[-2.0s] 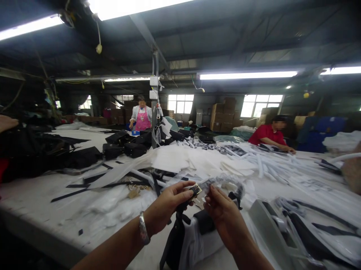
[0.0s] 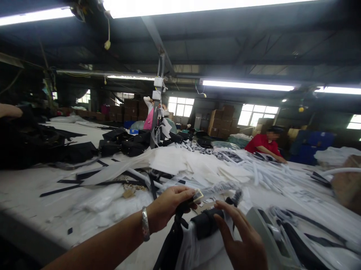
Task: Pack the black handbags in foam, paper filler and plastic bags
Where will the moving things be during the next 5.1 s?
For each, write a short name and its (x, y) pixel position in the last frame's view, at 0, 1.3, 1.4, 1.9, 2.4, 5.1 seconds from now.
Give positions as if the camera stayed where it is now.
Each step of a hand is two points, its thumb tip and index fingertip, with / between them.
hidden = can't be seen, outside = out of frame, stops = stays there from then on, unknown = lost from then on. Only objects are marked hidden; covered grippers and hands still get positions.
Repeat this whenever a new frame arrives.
black handbag with gold buckle: (200, 229) (200, 237) (199, 236) (207, 234) (209, 235) (214, 238)
left hand: (198, 190)/(201, 199) (192, 202)/(195, 197) (194, 207)/(196, 201) (181, 193)/(188, 196) (187, 215)/(188, 223) (158, 254)/(158, 237)
right hand: (216, 217)/(215, 200) (198, 199)/(190, 193) (206, 195)/(199, 189) (214, 185)/(209, 182) (236, 175)/(225, 173) outside/(172, 259)

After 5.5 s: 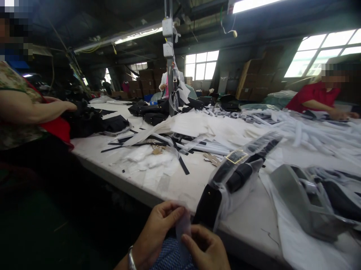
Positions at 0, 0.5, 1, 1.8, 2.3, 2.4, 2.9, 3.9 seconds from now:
black handbag with gold buckle: (230, 184) (230, 185) (225, 179) (222, 179) (224, 180) (224, 180) (230, 180) (228, 178)
translucent plastic strap sleeve: (183, 232) (189, 240) (162, 256) outside outside outside (183, 232) (190, 220)
left hand: (184, 208)/(187, 207) (196, 226)/(199, 228) (173, 232)/(175, 236) (175, 252)/(173, 251) (175, 257)/(174, 254) (175, 252)/(175, 248) (196, 211)/(197, 216) (195, 203)/(196, 205)
right hand: (184, 235)/(182, 237) (205, 227)/(202, 220) (190, 221)/(195, 237) (188, 220)/(188, 234) (189, 223)/(190, 238) (189, 224)/(190, 238) (203, 223)/(200, 215) (201, 203)/(199, 216)

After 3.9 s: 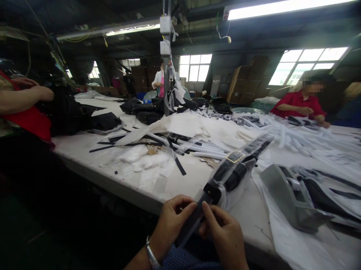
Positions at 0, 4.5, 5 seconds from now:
black handbag with gold buckle: (230, 178) hidden (226, 186)
translucent plastic strap sleeve: (192, 221) hidden (202, 214)
right hand: (203, 204)/(200, 217) (322, 219)/(323, 224) (218, 218)/(213, 229)

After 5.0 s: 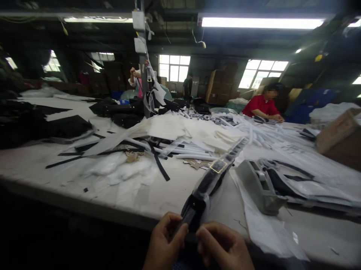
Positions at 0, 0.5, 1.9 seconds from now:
left hand: (190, 223)/(184, 224) (187, 225)/(185, 229) (190, 227)/(185, 234)
right hand: (201, 229)/(197, 240) (184, 213)/(188, 232) unknown

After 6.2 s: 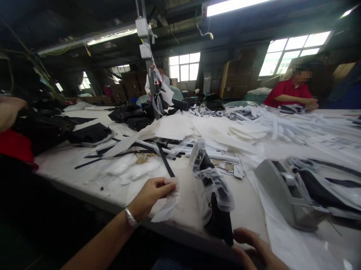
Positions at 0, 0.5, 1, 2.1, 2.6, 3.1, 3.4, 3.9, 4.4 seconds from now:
black handbag with gold buckle: (213, 195) (212, 189) (209, 193) (209, 194) (209, 192) (212, 188) (212, 185) (209, 185) (205, 186)
translucent plastic strap sleeve: (168, 201) outside outside outside outside outside (223, 258) (219, 256) (216, 260)
left hand: (176, 184)/(175, 189) (202, 250)/(205, 255) outside outside outside (224, 245)/(226, 242) (219, 227)/(221, 224) (214, 220)/(212, 213) (214, 227)/(214, 225)

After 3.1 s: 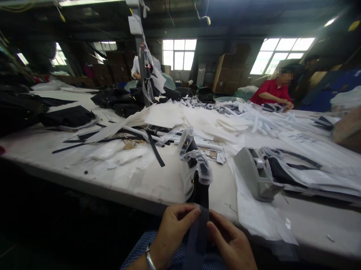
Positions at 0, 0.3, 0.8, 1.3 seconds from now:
translucent plastic strap sleeve: (197, 236) (199, 220) (196, 219) (194, 222)
left hand: (201, 210)/(203, 209) (199, 197)/(201, 197) (194, 192)/(193, 188) (195, 198)/(194, 198)
right hand: (208, 222)/(204, 210) (204, 203)/(201, 200) (200, 193)/(198, 194) (195, 191)/(196, 202)

